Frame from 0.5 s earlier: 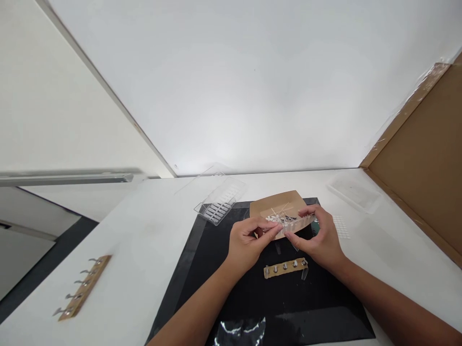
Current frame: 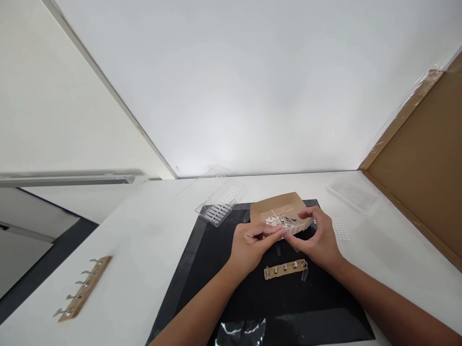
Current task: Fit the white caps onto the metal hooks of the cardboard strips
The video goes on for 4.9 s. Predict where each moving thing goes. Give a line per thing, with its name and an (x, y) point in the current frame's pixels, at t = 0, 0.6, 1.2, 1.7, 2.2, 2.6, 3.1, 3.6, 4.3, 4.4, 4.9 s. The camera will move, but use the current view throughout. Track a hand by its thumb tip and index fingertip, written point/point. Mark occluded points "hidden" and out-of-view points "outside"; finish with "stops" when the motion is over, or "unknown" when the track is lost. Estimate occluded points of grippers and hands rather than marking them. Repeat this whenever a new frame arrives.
strip of clear nail tips: (286, 226) (266, 199) (241, 204) (237, 205) (241, 206) (243, 208) (248, 208) stops
clear nail tip: (296, 250) (296, 250) (296, 250) (296, 250) (296, 250) (296, 250) (296, 250) (296, 246) (296, 230) (296, 233) (291, 243)
clear nail tip: hidden (299, 219) (297, 222) (294, 222) (294, 223) (290, 225) (295, 240) hidden hidden hidden hidden
left hand: (284, 232)/(284, 231) (250, 203)/(253, 198) (242, 208)/(255, 198) (228, 202)/(236, 195) (242, 210)/(245, 209) (244, 211)/(247, 211) (279, 243)/(281, 242) (233, 206)/(231, 211) (286, 241)/(296, 232) (290, 244)/(300, 236) (288, 248)/(293, 250)
right hand: (286, 231)/(300, 217) (302, 221)/(309, 201) (301, 225)/(303, 208) (300, 225)/(301, 209) (300, 225)/(299, 211) (295, 227)/(302, 232) (306, 247)/(298, 247) (302, 248)/(299, 250) (295, 233)/(298, 232) (292, 237)/(298, 235) (290, 248)/(292, 241)

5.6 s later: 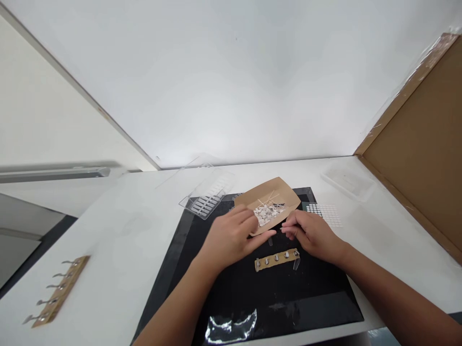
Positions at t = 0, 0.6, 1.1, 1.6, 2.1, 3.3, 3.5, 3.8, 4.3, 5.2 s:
black nail file: hidden hidden (232, 220) (233, 188) (272, 201) (263, 197) stops
clear nail tip: (282, 226) (289, 214) (286, 218) (285, 215) (284, 214) (262, 200) (266, 192) (261, 198) (266, 194) (262, 198)
left hand: (270, 228)/(255, 234) (229, 220)/(220, 230) (230, 224)/(226, 231) (230, 201)/(226, 187) (263, 212)/(265, 211) (256, 210)/(255, 223) (256, 210)/(256, 221) (254, 208)/(254, 219) (253, 208)/(254, 216) (254, 209)/(254, 220)
right hand: (284, 225)/(290, 233) (291, 212)/(297, 219) (289, 217)/(294, 221) (288, 214)/(293, 219) (287, 214)/(290, 218) (266, 196)/(272, 204) (267, 194)/(274, 202) (263, 199)/(270, 208) (268, 193)/(274, 201) (263, 194)/(271, 204)

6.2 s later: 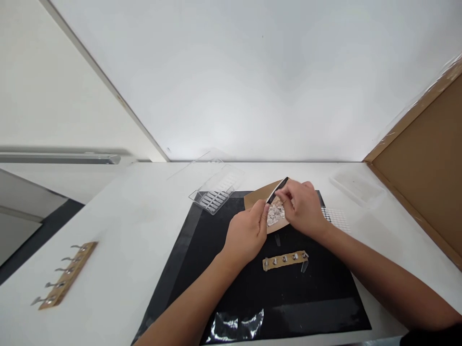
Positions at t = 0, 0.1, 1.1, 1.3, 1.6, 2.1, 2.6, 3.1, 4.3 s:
left hand: (266, 209)/(261, 223) (266, 208)/(262, 222) (263, 207)/(263, 217) (262, 205)/(263, 203) (262, 205)/(265, 191) (270, 208)/(272, 199) (268, 209)/(269, 204) (268, 210)/(269, 206) (267, 209)/(269, 209)

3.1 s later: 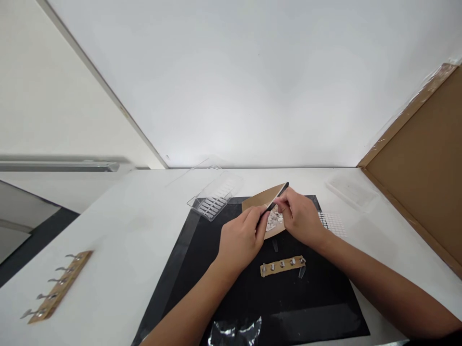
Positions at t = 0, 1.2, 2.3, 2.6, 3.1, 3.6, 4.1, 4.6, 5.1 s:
clear nail tip: (274, 201) (270, 203) (273, 197) (269, 204) (267, 209) (269, 206) (268, 208) (271, 203) (271, 200)

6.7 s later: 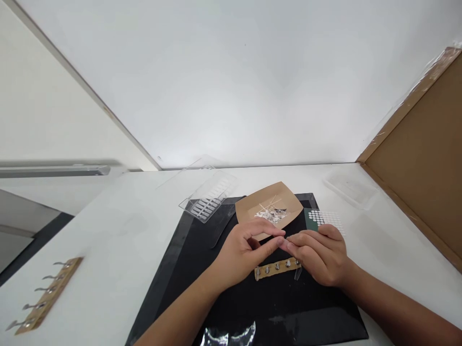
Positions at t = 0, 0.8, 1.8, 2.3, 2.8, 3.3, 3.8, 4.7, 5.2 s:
clear nail tip: (284, 240) (288, 249) (282, 252) (270, 267) (269, 268) (268, 269) stops
left hand: (283, 237)/(286, 236) (291, 250)/(287, 246) (283, 247)/(275, 252) (269, 224)/(253, 240) (268, 222)/(260, 230) (268, 224)/(259, 233) (266, 221)/(259, 232) (264, 220)/(255, 230) (263, 223)/(253, 228)
right hand: (288, 242)/(303, 263) (286, 248)/(303, 261) (276, 258)/(285, 248) (258, 287)/(273, 262) (257, 284)/(272, 263) (256, 285)/(271, 265) (264, 285)/(268, 270) (268, 273)/(273, 281) (267, 271)/(275, 279)

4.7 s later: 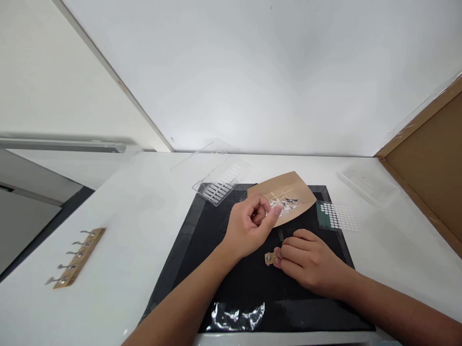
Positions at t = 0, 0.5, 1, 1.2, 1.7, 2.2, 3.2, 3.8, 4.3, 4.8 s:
black nail file: (241, 210) (241, 210) (241, 210) (241, 210) (241, 210) (241, 210) (241, 210) (237, 206) (225, 198) (273, 170)
clear nail tip: hidden hidden hidden hidden hidden (288, 218) (300, 219) hidden hidden hidden
left hand: (278, 207)/(268, 217) (278, 211)/(266, 214) (273, 212)/(266, 218) (270, 206)/(262, 217) (274, 205)/(263, 212) (280, 218)/(277, 212) (223, 204)/(221, 217) (224, 216)/(219, 222) (206, 209)/(200, 221) (255, 188)/(253, 186)
right hand: (278, 259)/(283, 267) (278, 257)/(285, 265) (296, 232)/(298, 235) (298, 225)/(296, 226) (289, 226)/(281, 225) (294, 219)/(290, 219) (308, 221)/(303, 225) (309, 230)/(308, 239) (301, 226)/(303, 231) (301, 225)/(303, 229)

